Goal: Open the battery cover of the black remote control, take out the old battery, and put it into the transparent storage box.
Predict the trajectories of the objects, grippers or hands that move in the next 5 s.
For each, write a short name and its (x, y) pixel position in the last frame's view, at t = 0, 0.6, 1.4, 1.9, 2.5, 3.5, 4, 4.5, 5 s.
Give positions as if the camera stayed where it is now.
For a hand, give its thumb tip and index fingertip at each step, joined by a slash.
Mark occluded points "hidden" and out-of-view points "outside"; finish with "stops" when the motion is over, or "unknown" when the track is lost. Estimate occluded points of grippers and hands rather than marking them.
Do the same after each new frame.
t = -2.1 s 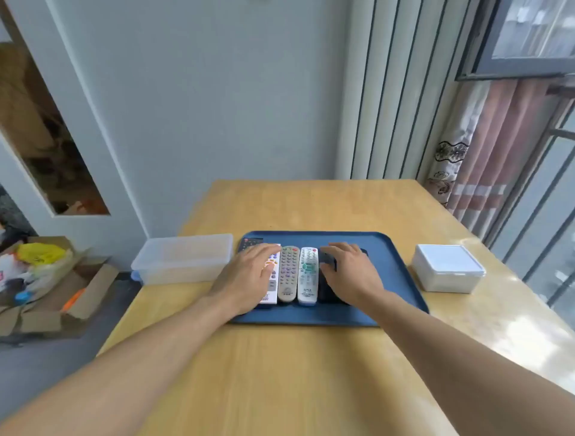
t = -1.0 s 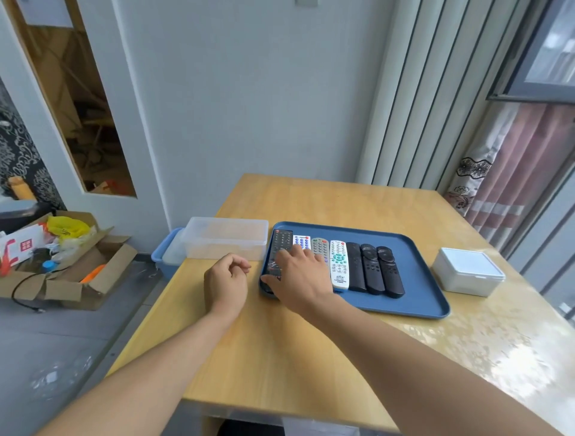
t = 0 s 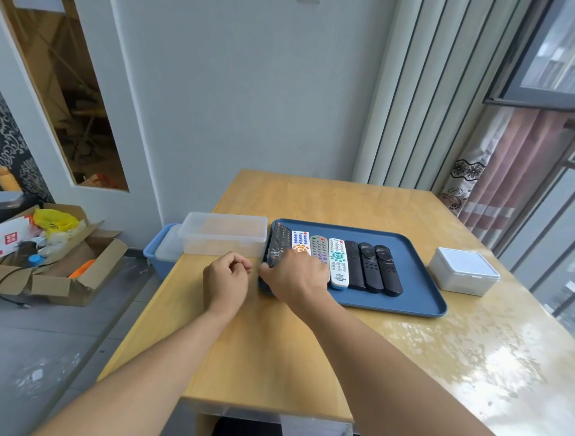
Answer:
black remote in plastic wrap: (278, 246) (311, 229) (326, 233) (329, 230) (318, 228) (330, 234) (325, 235) (328, 239) (331, 240)
black battery cover: hidden (331, 248) (332, 260) (340, 267) (340, 314) stops
left hand: (233, 272)/(250, 271) (314, 226)/(325, 233) (323, 234)/(343, 242) (331, 229)/(333, 233) (310, 231)/(333, 239) (322, 237)/(344, 243) (325, 239)/(342, 240) (326, 242)/(345, 242) (330, 244)/(351, 245)
right hand: (269, 264)/(287, 270) (340, 245)/(323, 259) (338, 253)/(336, 241) (339, 262)/(353, 255) (339, 266)/(336, 258) (336, 272)/(334, 266) (338, 270)/(334, 270) stops

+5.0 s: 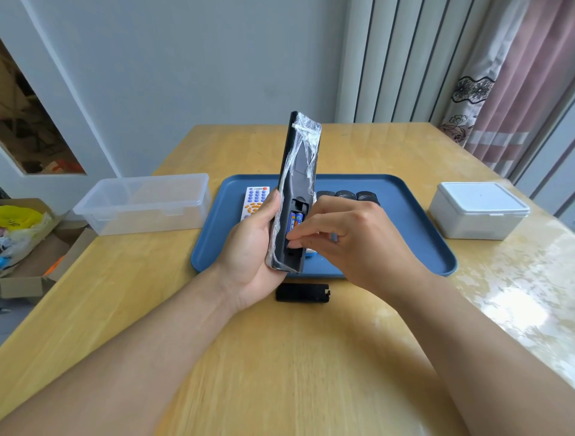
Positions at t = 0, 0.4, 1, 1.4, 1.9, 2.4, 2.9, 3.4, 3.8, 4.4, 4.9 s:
black remote in plastic wrap: (296, 192) (297, 191) (279, 188) (285, 183) (282, 184) (283, 182) (284, 180) (284, 181) (284, 179) (289, 174) (289, 183)
blue battery: (298, 223) (298, 225) (287, 217) hidden hidden hidden (309, 220) (333, 228) (331, 228) (333, 224) (329, 230)
blue battery: (292, 224) (294, 225) (281, 218) (284, 216) (288, 214) (290, 213) (288, 220) (286, 221) (286, 221) (286, 220) (286, 226)
left hand: (281, 195)/(314, 193) (283, 197)/(308, 192) (264, 189)/(296, 194) (277, 185)/(300, 179) (273, 186)/(297, 182) (278, 187)/(294, 174) (274, 184)/(297, 184) (265, 185)/(296, 183) (268, 184)/(295, 181) (274, 182)/(300, 181) (277, 187)/(301, 182)
right hand: (295, 235)/(291, 235) (294, 240)/(292, 241) (298, 225)/(288, 235) (289, 225)/(290, 223) (289, 223)/(293, 198) (285, 221)/(293, 209) (311, 201)/(307, 197) (299, 215)/(292, 210) (297, 214)/(291, 200) (297, 214)/(295, 211) (300, 212)/(293, 207)

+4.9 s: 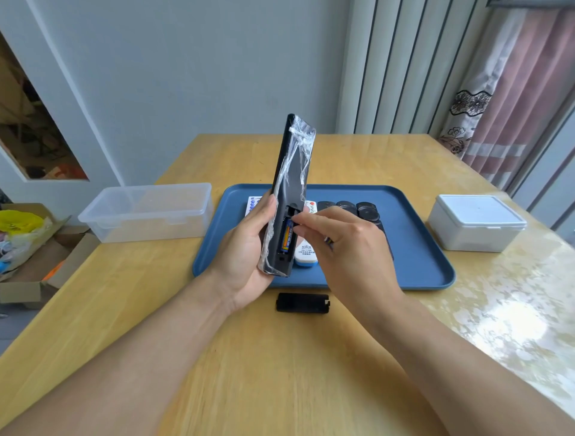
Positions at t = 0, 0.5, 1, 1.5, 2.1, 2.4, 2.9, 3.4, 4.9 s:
black remote in plastic wrap: (290, 194) (290, 189) (296, 179) (306, 177) (335, 185) (302, 176) (280, 187) (230, 201) (229, 224)
blue battery: (329, 241) (332, 237) (330, 240) (327, 243) (330, 246) (330, 239) (331, 227) hidden (305, 237)
blue battery: (287, 236) (287, 232) (297, 231) (297, 233) (300, 225) (301, 222) (302, 216) hidden (294, 234)
left hand: (279, 198)/(302, 194) (277, 195)/(302, 194) (281, 198)/(304, 193) (290, 202)/(310, 189) (309, 219)/(322, 193) (293, 205)/(304, 180) (270, 196)/(294, 194) (231, 210)/(249, 185) (207, 244)/(222, 237)
right hand: (301, 223)/(294, 218) (300, 228)/(292, 227) (304, 216)/(311, 224) (303, 227)/(314, 223) (315, 237)/(315, 229) (307, 220)/(303, 222) (300, 217)/(302, 221) (317, 221)/(306, 217) (292, 245)/(286, 225)

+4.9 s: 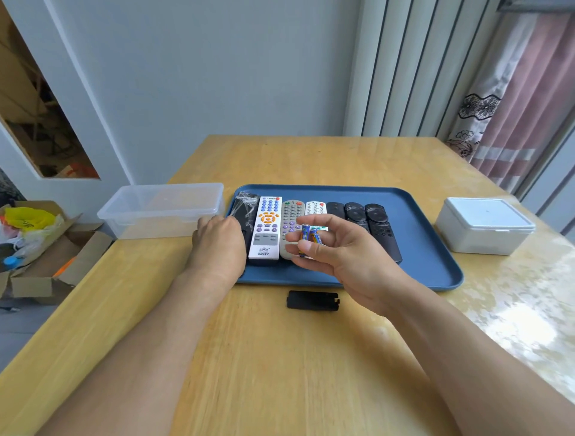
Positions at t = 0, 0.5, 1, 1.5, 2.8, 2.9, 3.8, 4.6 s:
black remote in plastic wrap: (242, 223) (235, 237) stops
blue battery: (316, 236) (316, 233) (310, 229) (330, 229) hidden hidden hidden hidden
blue battery: (305, 234) (305, 228) (295, 225) (300, 228) hidden hidden hidden hidden
transparent storage box: (164, 211) (164, 211) (164, 211) (164, 211) (164, 211) (160, 209) (164, 206) (179, 214)
left hand: (219, 242)/(234, 236) (295, 201)/(299, 214) (291, 206)/(291, 207) (298, 209)/(297, 207) (100, 201)/(93, 202) (107, 197)/(98, 194) (109, 204)/(105, 195) (101, 213)/(110, 192)
right hand: (303, 244)/(298, 224) (302, 238)/(303, 232) (305, 231)/(304, 227) (306, 233)/(313, 230) (171, 172)/(177, 199) (172, 205)/(183, 190) (182, 181)/(177, 173) (216, 178)/(216, 182)

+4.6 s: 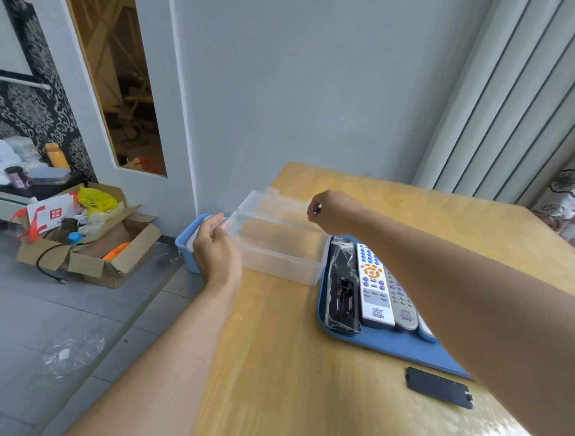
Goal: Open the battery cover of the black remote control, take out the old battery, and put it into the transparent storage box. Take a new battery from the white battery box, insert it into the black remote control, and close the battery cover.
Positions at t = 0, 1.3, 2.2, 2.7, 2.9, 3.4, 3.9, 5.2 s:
transparent storage box: (277, 245) (273, 245) (265, 241) stops
left hand: (215, 234)/(225, 214) (218, 235)/(228, 218) (228, 221)/(205, 195) outside/(573, 256) outside outside outside outside
right hand: (319, 216)/(315, 220) (322, 244)/(306, 258) (356, 225)/(336, 239) outside outside outside outside outside

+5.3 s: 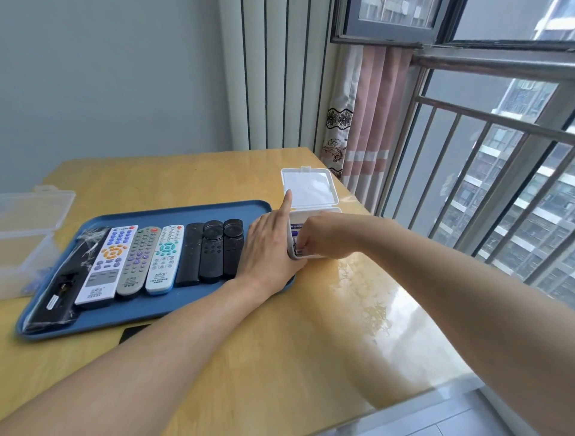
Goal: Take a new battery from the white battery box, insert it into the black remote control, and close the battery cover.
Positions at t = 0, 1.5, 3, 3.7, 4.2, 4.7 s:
black remote in plastic wrap: (68, 277) (69, 272) (71, 202) (149, 228) (117, 229) (122, 223)
black and silver battery: hidden (96, 261) (119, 247) (123, 246) (120, 258) (139, 263)
black and silver battery: hidden hidden hidden (172, 248) (171, 265) (169, 253)
left hand: (315, 253)/(284, 188) (77, 315)/(42, 303) (36, 227)/(36, 234) (110, 240)/(135, 232) (106, 241)/(126, 232) (129, 252)/(133, 233)
right hand: (308, 247)/(311, 254) (84, 255)/(86, 254) (118, 235)/(131, 235) (129, 248)/(136, 242) (130, 276)/(128, 263) (118, 285)/(150, 251)

